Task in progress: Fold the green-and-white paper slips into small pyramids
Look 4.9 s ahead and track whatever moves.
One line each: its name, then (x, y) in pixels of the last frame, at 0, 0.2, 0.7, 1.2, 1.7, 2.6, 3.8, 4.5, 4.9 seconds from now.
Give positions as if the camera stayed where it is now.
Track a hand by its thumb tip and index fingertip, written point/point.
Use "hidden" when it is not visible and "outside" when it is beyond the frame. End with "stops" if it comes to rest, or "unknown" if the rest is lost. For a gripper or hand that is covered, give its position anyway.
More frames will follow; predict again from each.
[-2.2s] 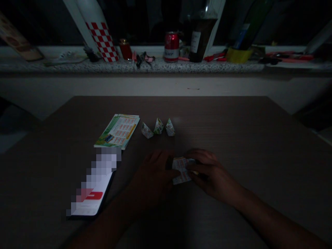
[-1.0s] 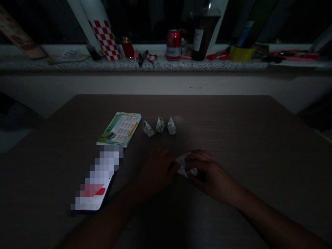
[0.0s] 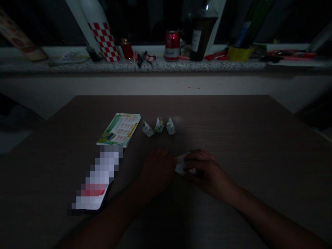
left hand: (175, 160)/(171, 164) (175, 161)/(172, 165) (175, 162)/(172, 164) (176, 162)/(171, 165) (181, 174)/(169, 168) (169, 168)/(164, 167) (186, 173)/(184, 174) (167, 155)/(166, 157) (178, 164)/(179, 164)
right hand: (186, 175)/(183, 171) (186, 175)/(181, 170) (183, 172)/(178, 166) (186, 175)/(178, 166) (186, 175)/(178, 166) (188, 175)/(179, 166) (194, 178)/(191, 179) (203, 174)/(200, 179) (200, 169)/(197, 170)

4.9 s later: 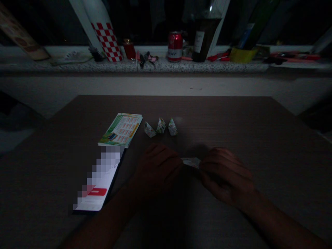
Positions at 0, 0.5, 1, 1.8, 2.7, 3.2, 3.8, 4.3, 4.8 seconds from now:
folded green-and-white paper slip: (190, 162) (193, 166) (195, 172) (194, 169) (194, 164) (190, 165) (188, 173) (189, 168) (187, 164)
left hand: (181, 166)/(182, 166) (190, 176)/(187, 180) (190, 181)/(192, 184) (189, 173)/(190, 173) (195, 187)/(200, 174) (185, 184)/(190, 180) (186, 184)/(190, 183) (183, 184)/(190, 182) (185, 180)/(187, 180)
right hand: (203, 171)/(200, 173) (198, 174)/(198, 176) (203, 172)/(204, 176) (201, 173)/(198, 171) (199, 160)/(194, 158) (197, 166)/(192, 165) (194, 171)/(188, 169) (197, 169)/(190, 153) (193, 171)/(189, 168)

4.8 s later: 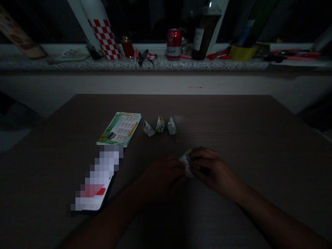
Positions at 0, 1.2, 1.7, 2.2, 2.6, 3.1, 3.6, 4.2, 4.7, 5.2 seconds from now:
left hand: (185, 179)/(186, 179) (181, 167)/(178, 167) stops
right hand: (192, 169)/(188, 167) (193, 172)/(188, 163) (194, 170)/(187, 155) (194, 173)/(182, 163) (192, 173)/(184, 169) (192, 171)/(191, 172) (193, 172)/(186, 171) (193, 172)/(182, 167) stops

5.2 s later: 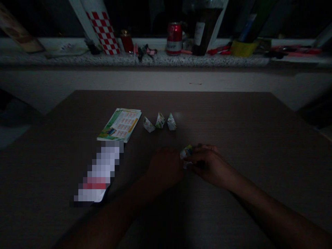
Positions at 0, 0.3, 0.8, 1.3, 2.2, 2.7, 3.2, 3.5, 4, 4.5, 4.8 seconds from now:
folded green-and-white paper slip: (186, 156) (186, 157) (185, 157) (184, 159) (188, 156) (190, 160) (192, 161) (191, 160) (190, 156) (191, 166) (183, 166)
left hand: (182, 161)/(178, 163) (182, 161)/(177, 163) (182, 164)/(175, 164) (177, 170)/(179, 162) (183, 164)/(183, 165) (189, 168)/(188, 171) (189, 168)/(188, 169) (179, 160)/(180, 162) (170, 153)/(170, 151) (181, 160)/(181, 164) (174, 160)/(172, 164)
right hand: (190, 166)/(181, 163) (190, 167)/(182, 162) (191, 167)/(182, 161) (192, 171)/(182, 163) (197, 166)/(192, 164) (197, 170)/(192, 172) unknown

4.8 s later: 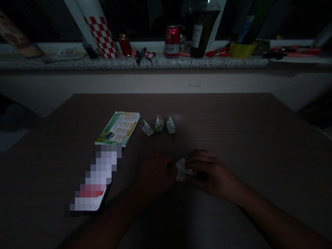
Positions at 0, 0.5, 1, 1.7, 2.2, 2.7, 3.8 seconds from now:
left hand: (174, 165)/(171, 169) (179, 183)/(183, 171) (179, 176)/(179, 178) (177, 170)/(176, 172) (177, 171)/(176, 171) (177, 171)/(175, 172) (164, 171)/(161, 174)
right hand: (189, 178)/(184, 170) (191, 183)/(184, 174) (191, 178)/(186, 177) (189, 171)/(185, 173) (184, 173)/(190, 171) (199, 172)/(203, 175) (200, 171)/(204, 174)

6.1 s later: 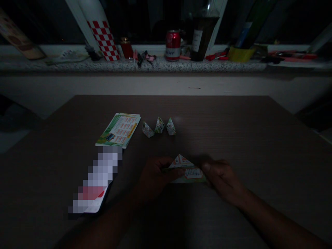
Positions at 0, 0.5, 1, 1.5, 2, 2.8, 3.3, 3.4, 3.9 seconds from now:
folded green-and-white paper slip: (184, 171) (186, 171) (194, 164) (195, 165) (193, 167) (194, 165) (205, 183) (199, 183) (188, 164)
left hand: (186, 171)/(186, 169) (187, 172)/(188, 170) (176, 162)/(176, 159) (182, 165)/(183, 166) (181, 165)/(176, 175) (182, 162)/(177, 173) (192, 172)/(187, 182) (192, 174)/(189, 184) (178, 176)/(180, 159)
right hand: (203, 166)/(211, 184) (191, 176)/(190, 175) (198, 166)/(197, 169) (197, 166)/(197, 169) (196, 169)/(196, 173) (212, 153)/(196, 157) (201, 179)/(192, 170) (199, 175)/(193, 170) (197, 160)/(193, 159)

